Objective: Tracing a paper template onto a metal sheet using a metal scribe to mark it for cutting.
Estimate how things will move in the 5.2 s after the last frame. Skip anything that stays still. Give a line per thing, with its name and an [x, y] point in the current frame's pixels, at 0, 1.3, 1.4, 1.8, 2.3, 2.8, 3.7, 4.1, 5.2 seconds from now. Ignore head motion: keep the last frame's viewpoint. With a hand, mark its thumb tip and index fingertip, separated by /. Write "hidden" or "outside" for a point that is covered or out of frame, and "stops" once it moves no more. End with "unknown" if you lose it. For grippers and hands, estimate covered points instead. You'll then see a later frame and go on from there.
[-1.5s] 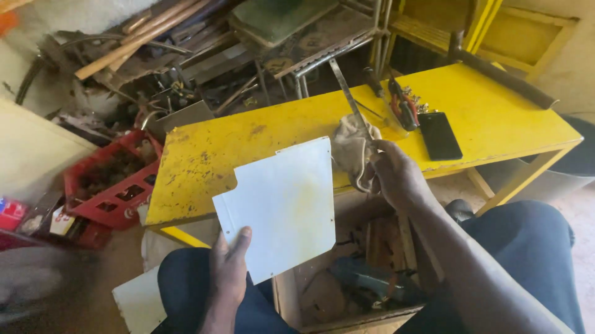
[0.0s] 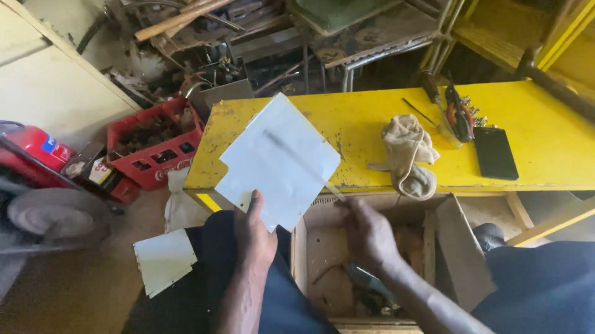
white notched metal sheet: [278, 162] [336, 197] [322, 189] [346, 208] [333, 190] [323, 187] [322, 164] [320, 172] [335, 169]
steel ruler: [311, 171] [411, 121] [391, 145] [442, 105] [475, 101] [450, 139] [415, 124] [400, 125] [508, 117]
left hand: [257, 198]/[248, 182] [289, 211]/[293, 192] [281, 207]/[281, 187] [294, 217]/[301, 201] [288, 207]/[287, 187] [277, 206]/[279, 193] [310, 223]/[307, 199] [305, 212]/[302, 202] [288, 179]/[285, 171]
right hand: [349, 219]/[339, 209] [411, 168]/[395, 169] [386, 198]/[377, 193] [419, 162]/[414, 165] [414, 170]/[403, 176] [384, 207]/[372, 200] [382, 175]/[375, 175] [381, 169]/[379, 175] [450, 174]/[428, 177]

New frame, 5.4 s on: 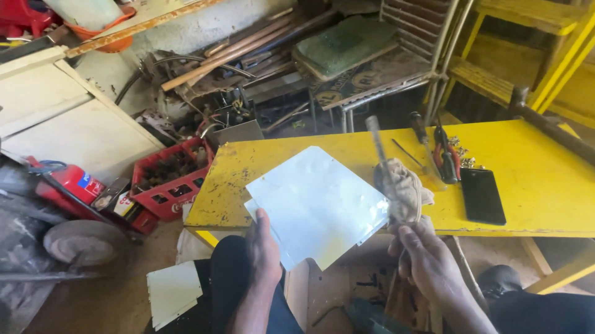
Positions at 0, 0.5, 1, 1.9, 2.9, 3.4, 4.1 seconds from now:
white notched metal sheet: [316, 207] [291, 219] [275, 163] [319, 201] [320, 197] [321, 204] [298, 197]
steel ruler: [387, 176] [397, 165] [411, 163] [483, 153] [456, 169] stops
beige cloth rag: [404, 192] [404, 192] [404, 192] [404, 192] [273, 188] [259, 165] [279, 196]
left hand: [262, 211]/[272, 201] [237, 228]/[250, 224] [260, 195]/[250, 182] [329, 220]/[326, 202] [299, 205]/[291, 188] [292, 205]/[286, 188] [333, 206]/[324, 179]
right hand: [407, 227]/[391, 235] [420, 216]/[411, 209] [440, 202]/[433, 174] [479, 172]/[489, 162] [307, 203]/[302, 191] [304, 197]/[302, 181] [349, 184]/[341, 171]

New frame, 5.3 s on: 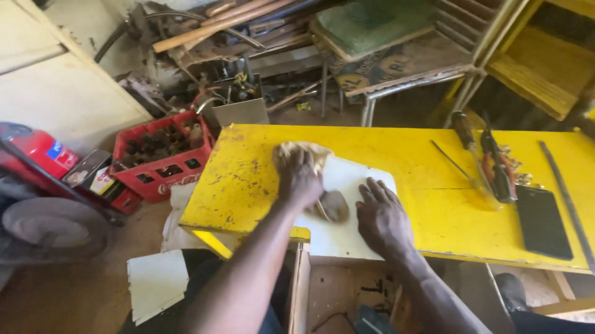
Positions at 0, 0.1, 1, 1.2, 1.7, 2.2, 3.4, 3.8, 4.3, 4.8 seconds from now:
white notched metal sheet: [342, 206] [345, 209] [334, 188] [339, 192] [336, 191] [341, 199] [321, 222] [319, 221] [318, 223] [321, 218]
beige cloth rag: [309, 172] [310, 163] [358, 188] [374, 209] [377, 206] [482, 260] [388, 243] [370, 232] [372, 258] [378, 239]
left hand: [321, 176]/[310, 156] [321, 166]/[313, 150] [362, 193]/[364, 175] [383, 214]/[389, 189] [369, 218]/[375, 206] [364, 205]/[367, 198] [344, 209]/[339, 185] [340, 204]/[340, 185] [339, 202]/[333, 179] [338, 204]/[334, 183]
right hand: [357, 204]/[360, 186] [357, 203]/[359, 186] [381, 192]/[383, 179] [407, 186]/[394, 177] [398, 236]/[412, 238] [561, 283]/[541, 252] [346, 173]/[353, 173] [358, 202]/[360, 195] [357, 207]/[363, 200] [365, 206]/[368, 200]

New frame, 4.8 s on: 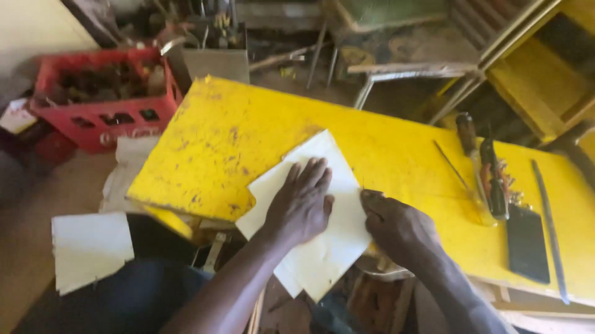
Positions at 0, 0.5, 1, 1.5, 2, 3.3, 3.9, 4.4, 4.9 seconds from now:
white notched metal sheet: [307, 215] [303, 220] [300, 218] [296, 214] [312, 211] [317, 206] [318, 204] [317, 189] [317, 189]
beige cloth rag: [381, 258] [380, 271] [365, 228] [362, 230] [349, 302] [341, 294] [357, 325] [367, 258] [331, 235]
left hand: [331, 204]/[328, 177] [327, 196]/[325, 172] [329, 196]/[328, 173] [321, 194]/[326, 171] [315, 177]/[312, 153] [325, 189]/[321, 162] [324, 179]/[314, 155] [349, 236]/[343, 244] [345, 173]/[357, 179]
right hand: [361, 211]/[362, 202] [340, 188]/[343, 179] [323, 138]/[323, 139] [325, 150]/[332, 157] [359, 237]/[354, 223] [357, 260]/[361, 252] [352, 279]/[351, 278] [383, 237]/[424, 181] [375, 250]/[368, 233]

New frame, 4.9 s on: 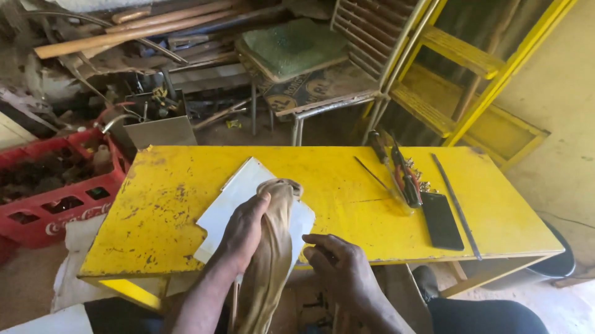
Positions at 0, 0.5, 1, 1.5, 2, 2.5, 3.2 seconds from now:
white notched metal sheet: [244, 206] [244, 206] [257, 220] [258, 225] [252, 225] [258, 207] [266, 245]
beige cloth rag: [271, 249] [263, 288] [242, 223] [242, 209] [216, 247] [249, 235] outside
left hand: [268, 195]/[286, 198] [267, 239]/[284, 243] [255, 220]/[245, 198] [270, 187]/[255, 161] [248, 246]/[211, 216] [262, 268]/[267, 241] outside
right hand: [309, 251]/[305, 240] [290, 266]/[301, 266] [277, 219]/[275, 202] [282, 225]/[280, 195] [279, 220]/[281, 193] [280, 224]/[287, 194] [323, 311]/[315, 286]

